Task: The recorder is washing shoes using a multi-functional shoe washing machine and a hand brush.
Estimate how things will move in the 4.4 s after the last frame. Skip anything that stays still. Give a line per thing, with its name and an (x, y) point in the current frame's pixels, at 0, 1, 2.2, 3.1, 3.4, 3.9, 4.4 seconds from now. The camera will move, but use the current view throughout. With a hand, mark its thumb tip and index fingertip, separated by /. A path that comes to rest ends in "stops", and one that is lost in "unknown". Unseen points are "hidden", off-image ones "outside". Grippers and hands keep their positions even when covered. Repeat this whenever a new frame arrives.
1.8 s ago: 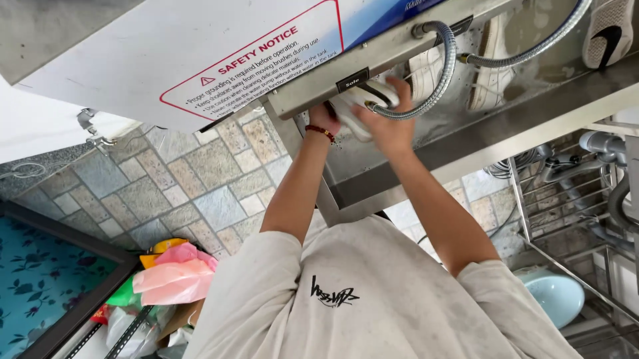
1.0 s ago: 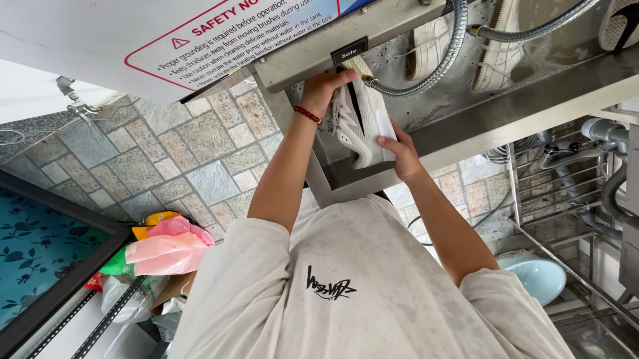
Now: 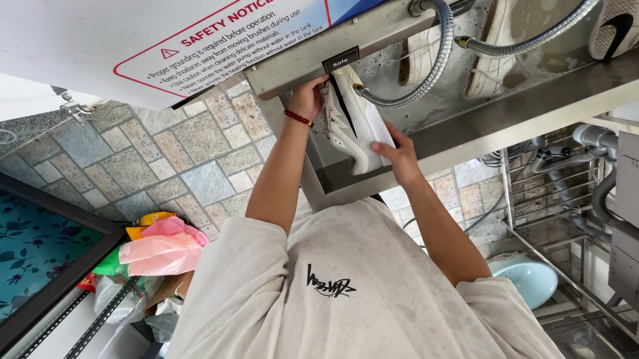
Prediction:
white sneaker with black swoosh: (354, 120) (427, 102) (427, 100) (431, 120) (451, 144) (429, 134) (421, 132)
left hand: (324, 76)/(322, 63) (406, 51)/(399, 40) (412, 67)/(413, 48) (413, 102)/(408, 65) (398, 103)/(395, 79) (401, 143)/(400, 105) (408, 139)/(402, 117)
right hand: (373, 146)/(378, 120) (468, 109)/(428, 117) (477, 123)/(479, 112) (473, 132)/(471, 123) (469, 135)/(461, 134) (503, 119)/(494, 112) (482, 123)/(486, 109)

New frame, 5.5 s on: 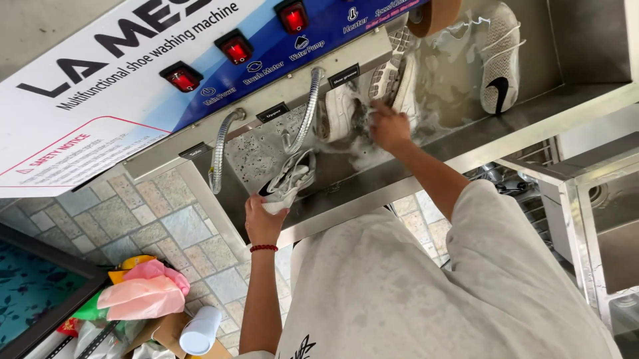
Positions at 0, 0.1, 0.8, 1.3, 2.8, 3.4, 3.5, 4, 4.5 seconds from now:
white sneaker with black swoosh: (288, 182) (290, 181) (286, 180) (275, 183) (261, 174) (264, 170) (265, 168) (262, 179) (260, 183)
white knit sneaker with black swoosh: (500, 60) (500, 60) (487, 46) (479, 71) stops
white sneaker with cream sole: (405, 90) (406, 110) stops
white low-top sneaker: (338, 112) (338, 112) (338, 112) (328, 127) (345, 112) (350, 123) stops
left hand: (288, 209)/(264, 202) (289, 209)/(266, 202) (284, 203)/(261, 196) (282, 191)/(246, 185) (254, 183)/(222, 174) (229, 165)/(215, 150) (222, 151)/(219, 139) (221, 158)/(219, 141) (233, 151)/(228, 140)
right hand: (376, 126)/(375, 113) (419, 101)/(438, 80) (473, 76)/(482, 70) (298, 134)/(321, 99) (335, 132)/(336, 109) (298, 195)/(299, 160) (292, 193)/(295, 163) (291, 201)/(287, 169) (284, 209)/(279, 174)

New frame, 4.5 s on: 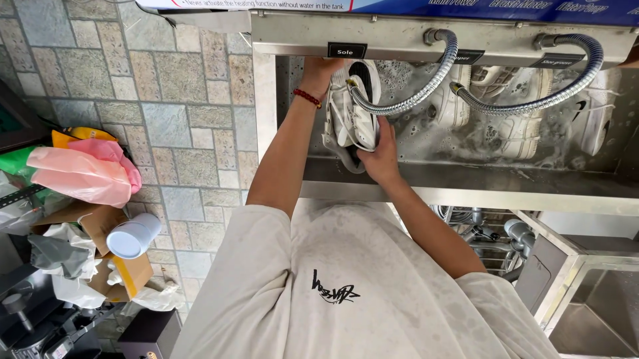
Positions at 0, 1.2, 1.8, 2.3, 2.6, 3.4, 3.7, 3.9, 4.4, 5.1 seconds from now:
white sneaker with black swoosh: (352, 112) (355, 104) (344, 101) (349, 97) (338, 92) (345, 110) (352, 116) (352, 120) (358, 119) (355, 129)
left hand: (347, 62)/(345, 48) (300, 47)/(317, 38) (303, 42)/(322, 40) (293, 49)/(310, 51) (297, 49)/(309, 40) (305, 58)/(315, 49) (307, 62)/(317, 54) (312, 67)/(315, 55) (357, 73)/(348, 65) (339, 79)/(343, 81)
right hand: (361, 152)/(380, 113) (366, 129)/(377, 102) (347, 134)/(360, 85) (361, 107)/(368, 105) (346, 89)/(352, 84) (339, 119)/(350, 99) (384, 153)/(395, 146) (398, 164)/(412, 141) (351, 132)/(388, 83) (362, 123)/(361, 90)

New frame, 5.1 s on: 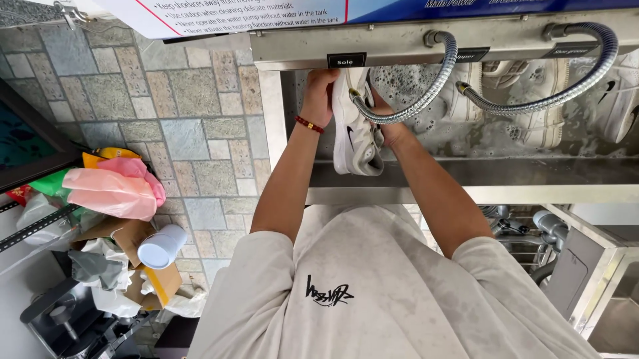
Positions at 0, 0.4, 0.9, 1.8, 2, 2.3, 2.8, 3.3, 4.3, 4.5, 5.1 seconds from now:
white sneaker with black swoosh: (356, 122) (367, 125) (369, 130) (366, 97) (368, 93) (372, 89) (363, 89) (375, 77) (402, 62) (404, 63) (421, 63)
left hand: (335, 73)/(340, 75) (340, 61)/(346, 75) (340, 68)/(345, 67) (331, 73)/(328, 69) (338, 80)/(340, 75) (366, 82)/(356, 67) (345, 78)/(337, 68) (361, 96)/(348, 68) (377, 70)/(369, 57) (380, 76)/(377, 58) (357, 58)/(360, 51)
right hand: (363, 115)/(360, 82) (366, 94)/(344, 101) (365, 93)/(336, 102) (393, 75)/(385, 70) (390, 74)/(384, 69) (386, 74)/(379, 68) (378, 75)/(372, 69) (379, 98)/(376, 90) (434, 52)/(435, 50) (440, 53)/(437, 50) (423, 70)/(424, 66)

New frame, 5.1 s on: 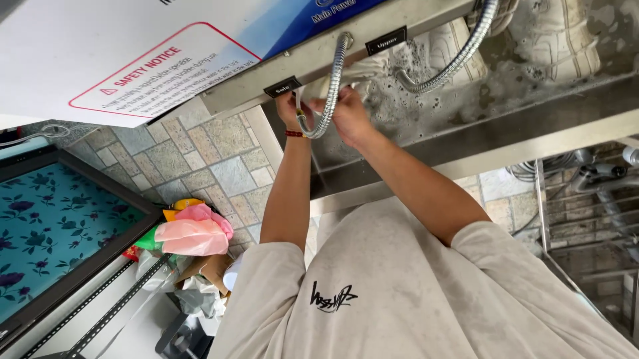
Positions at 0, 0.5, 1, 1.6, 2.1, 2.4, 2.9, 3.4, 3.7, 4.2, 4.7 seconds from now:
white sneaker with black swoosh: (334, 82) (323, 93) (319, 103) (325, 114) (317, 129) (316, 130) (316, 129) (305, 136) (301, 134) (306, 144) (306, 138)
left hand: (288, 91)/(289, 84) (264, 91)/(278, 79) (286, 100)/(292, 91) (291, 75)/(292, 69) (288, 81)/(292, 74) (295, 105)/(301, 99) (292, 91)/(299, 86) (297, 98)/(294, 88) (295, 91)/(294, 83) (295, 107)/(289, 96) (297, 111)/(293, 99)
right hand: (314, 103)/(317, 98) (297, 114)/(304, 119) (324, 88)/(318, 91) (309, 109)/(317, 106) (311, 92)/(320, 97) (315, 106)/(325, 105) (314, 80)/(318, 80) (318, 88)/(318, 84) (316, 90)/(321, 85) (308, 95)/(310, 92) (311, 108)/(313, 106)

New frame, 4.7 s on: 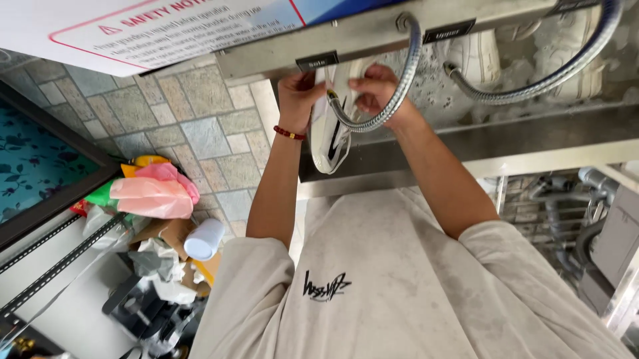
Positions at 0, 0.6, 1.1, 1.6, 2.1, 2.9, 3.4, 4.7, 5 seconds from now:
white sneaker with black swoosh: (334, 115) (315, 105) (294, 113) (298, 121) (321, 125) (411, 137) (375, 97) (556, 109) outside
left hand: (327, 85)/(324, 70) (311, 77)/(307, 81) (290, 110)/(279, 86) (284, 132)/(284, 96) (300, 160)/(298, 110) (372, 169)/(391, 118) (356, 121)/(360, 85) (536, 131)/(538, 82) outside
right hand: (350, 82)/(351, 81) (339, 67)/(335, 69) (328, 70)/(324, 72) (331, 72)/(321, 73) (350, 101)/(342, 93) (446, 134)/(432, 124) (429, 59)/(426, 35) (591, 91)/(585, 79) outside

